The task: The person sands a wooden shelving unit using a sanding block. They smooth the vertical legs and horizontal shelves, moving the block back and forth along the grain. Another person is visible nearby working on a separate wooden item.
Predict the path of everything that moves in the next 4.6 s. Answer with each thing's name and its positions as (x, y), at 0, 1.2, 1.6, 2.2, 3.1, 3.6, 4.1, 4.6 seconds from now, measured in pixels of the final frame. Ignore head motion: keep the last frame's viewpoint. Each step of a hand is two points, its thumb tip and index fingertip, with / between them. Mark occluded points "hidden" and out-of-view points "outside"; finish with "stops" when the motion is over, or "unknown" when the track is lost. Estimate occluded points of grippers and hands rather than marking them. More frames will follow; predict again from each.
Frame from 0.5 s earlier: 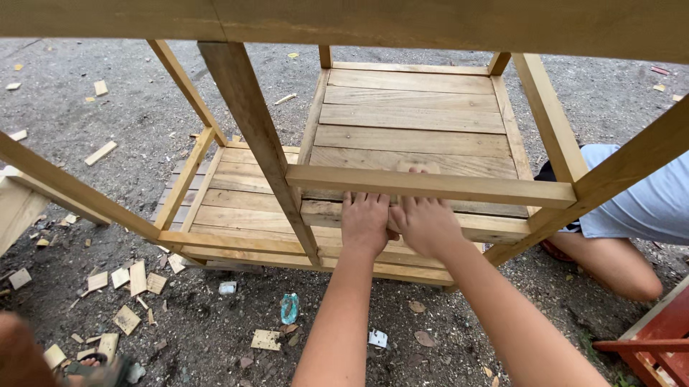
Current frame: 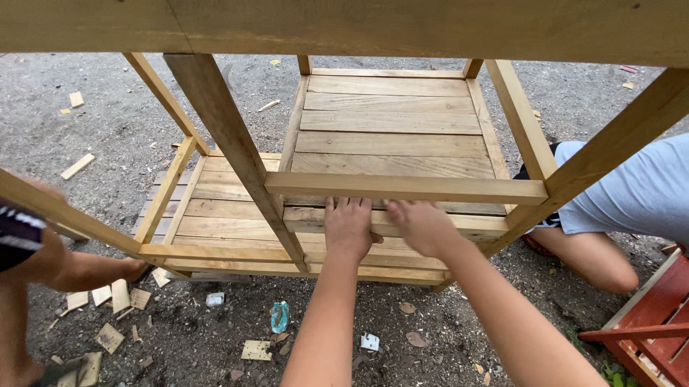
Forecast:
tan sandpaper piece: hidden (412, 167) (402, 169) (420, 185) (446, 207) (454, 214) (425, 205) (390, 207)
left hand: (380, 240)/(368, 191) (384, 237)/(369, 189) (363, 228)/(346, 194) (326, 225)/(283, 189) (337, 217)/(295, 186) (316, 219)/(301, 184) (315, 220)/(301, 184) (313, 223)/(304, 183)
right hand: (385, 206)/(391, 190) (388, 206)/(395, 178) (372, 204)/(384, 180) (351, 215)/(366, 188) (434, 218)/(430, 185) (443, 218)/(443, 186) (422, 221)/(421, 185) (411, 222)/(389, 186)

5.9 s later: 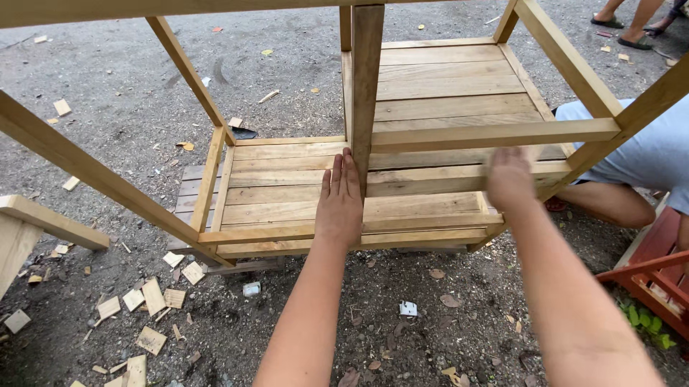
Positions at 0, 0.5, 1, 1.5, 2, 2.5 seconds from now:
tan sandpaper piece: (514, 157) (517, 162) (465, 173) (429, 173) (394, 174) (407, 164)
left hand: (351, 204)/(348, 158) (341, 203)/(337, 157) (336, 197)/(328, 152) (323, 200)/(319, 151) (318, 198)/(316, 148) (310, 179)/(276, 131)
right hand: (466, 172)/(468, 154) (475, 172)/(478, 158) (452, 185)/(443, 156) (430, 186)/(421, 169) (408, 189)/(383, 157) (402, 160)/(416, 117)

